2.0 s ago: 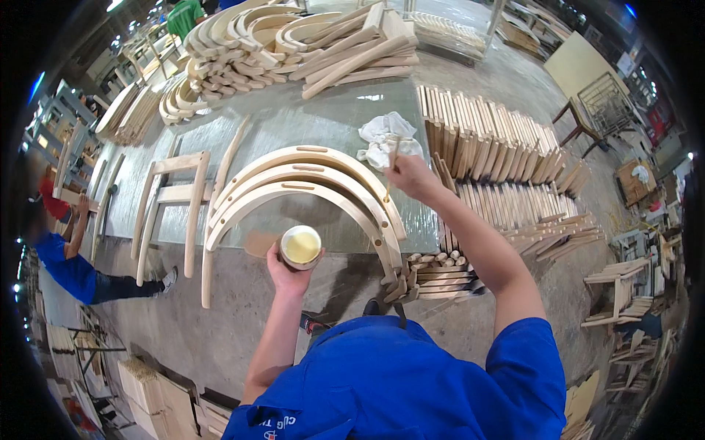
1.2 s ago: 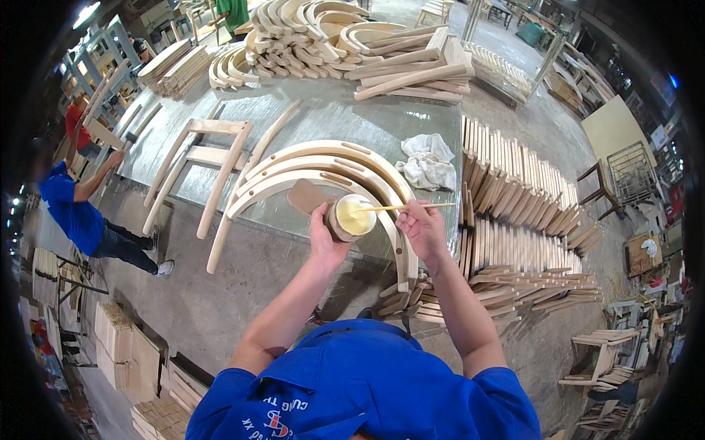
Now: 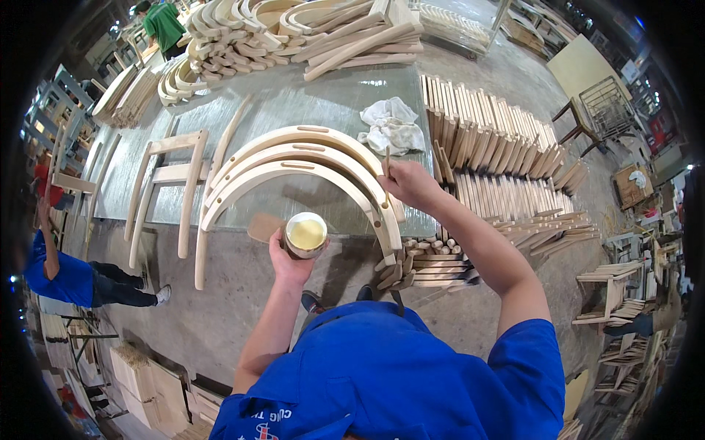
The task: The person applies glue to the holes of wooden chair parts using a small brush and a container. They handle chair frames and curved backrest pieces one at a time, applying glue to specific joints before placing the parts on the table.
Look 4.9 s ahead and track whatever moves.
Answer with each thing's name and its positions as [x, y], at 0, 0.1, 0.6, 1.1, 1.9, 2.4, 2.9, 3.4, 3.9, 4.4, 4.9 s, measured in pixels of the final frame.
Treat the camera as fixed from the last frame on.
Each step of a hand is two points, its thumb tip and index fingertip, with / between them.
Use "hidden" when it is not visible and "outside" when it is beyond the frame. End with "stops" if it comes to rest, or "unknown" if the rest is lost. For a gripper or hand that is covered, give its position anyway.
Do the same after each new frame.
glue cup with flat brown handle: [305, 234] [304, 234] [323, 226] [316, 215] [303, 233] [296, 236] [302, 226] [275, 189] [286, 154] [265, 162] [265, 162]
thin wooden glue brush: [387, 172] [385, 172] [384, 173] [366, 188] [391, 199] [382, 205] [379, 193] [316, 170] [316, 158] [333, 131] [338, 131]
left hand: [281, 230]/[298, 218] [281, 230]/[298, 217] [293, 218]/[308, 206] [284, 210]/[299, 195] [277, 230]/[292, 218] [270, 234]/[288, 221] [273, 219]/[289, 207] [250, 177]/[268, 168] [262, 143]/[279, 136] [246, 153]/[262, 145] [245, 154]/[260, 146]
right hand: [379, 178]/[388, 177] [378, 179]/[388, 178] [369, 173]/[379, 180] [380, 178]/[378, 181] [382, 202]/[396, 201] [375, 208]/[388, 208] [361, 196]/[373, 201] [317, 162]/[320, 169] [335, 147]/[332, 158] [332, 124]/[336, 133] [335, 126]/[338, 132]

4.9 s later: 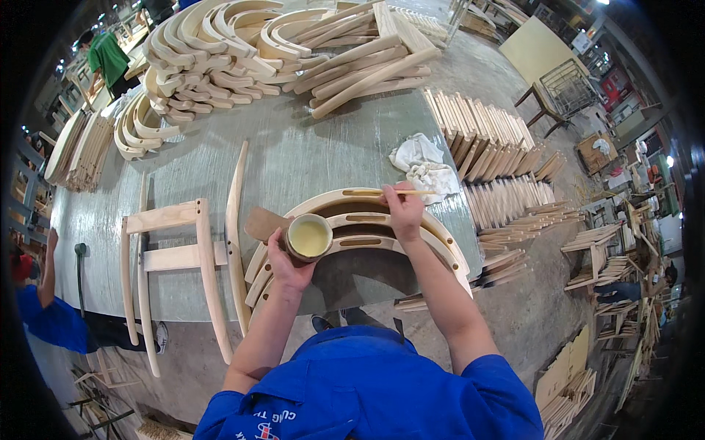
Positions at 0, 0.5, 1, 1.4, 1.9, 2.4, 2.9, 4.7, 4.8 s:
glue cup with flat brown handle: [307, 238] [295, 236] [295, 220] [287, 210] [291, 198] [296, 208] [323, 226] [315, 217] [311, 218]
thin wooden glue brush: [391, 192] [383, 185] [374, 197] [404, 203] [401, 203] [387, 200] [389, 202] [411, 219] [411, 221]
left hand: [278, 231]/[295, 217] [267, 231]/[284, 217] [269, 213]/[285, 198] [262, 199]/[280, 185] [267, 184]/[286, 173] [270, 193]/[288, 181] [292, 211]/[303, 199] [285, 209]/[299, 198] [282, 210]/[296, 199]
right hand: [387, 188]/[390, 193] [376, 189]/[377, 188] [369, 202]/[368, 198] [390, 203]/[389, 197] [389, 204]/[387, 198] [382, 199]/[387, 193] [379, 199]/[382, 205] [417, 215]/[417, 219] [415, 215]/[416, 220]

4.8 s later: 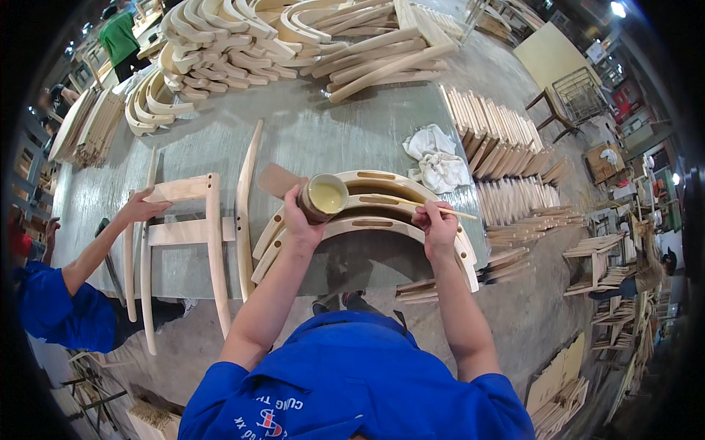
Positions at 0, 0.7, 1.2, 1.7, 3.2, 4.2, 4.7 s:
glue cup with flat brown handle: [325, 197] [297, 213] [296, 204] [307, 181] [304, 225] [332, 233] [324, 232]
thin wooden glue brush: [424, 206] [409, 202] [409, 200] [419, 212] [398, 199] [395, 238] [423, 228]
left hand: [297, 186]/[310, 177] [270, 206]/[285, 192] [270, 196]/[286, 183] [280, 171]/[295, 158] [275, 211]/[293, 198] [300, 219]/[319, 206] [296, 219]/[312, 208]
right hand: [428, 201]/[428, 205] [407, 200]/[406, 203] [410, 201]/[412, 206] [405, 211]/[411, 210] [401, 201]/[406, 198] [405, 234]/[405, 235] [427, 223]/[426, 228]

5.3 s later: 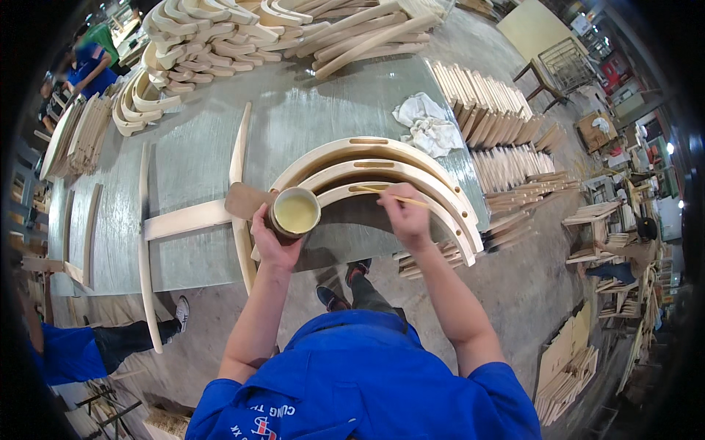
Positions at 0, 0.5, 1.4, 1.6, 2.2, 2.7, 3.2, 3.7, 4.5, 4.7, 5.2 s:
glue cup with flat brown handle: [294, 212] [290, 210] [300, 197] [296, 197] [297, 207] [298, 216] [423, 146] [440, 154] [449, 152] stops
thin wooden glue brush: [392, 196] [380, 201] [409, 205] [418, 196] [409, 199] [414, 186] [504, 203] [486, 190] hidden hidden hidden
H-shaped wooden chair frame: [188, 219] [188, 219] [188, 219] [188, 219] [188, 219] [188, 219] [188, 219] [188, 219] [188, 219] [186, 223] [137, 248]
left hand: [266, 206]/[281, 190] [260, 206]/[275, 188] [268, 192]/[288, 174] [264, 192]/[283, 174] unknown
right hand: [392, 195]/[390, 195] [376, 198]/[381, 201] [405, 207]/[400, 203] [410, 198]/[406, 195] [398, 202]/[394, 200] [409, 188]/[414, 189] [492, 191]/[494, 181] [484, 193]/[486, 186] [462, 193]/[450, 185] [465, 191]/[453, 182] [498, 212]/[503, 188]

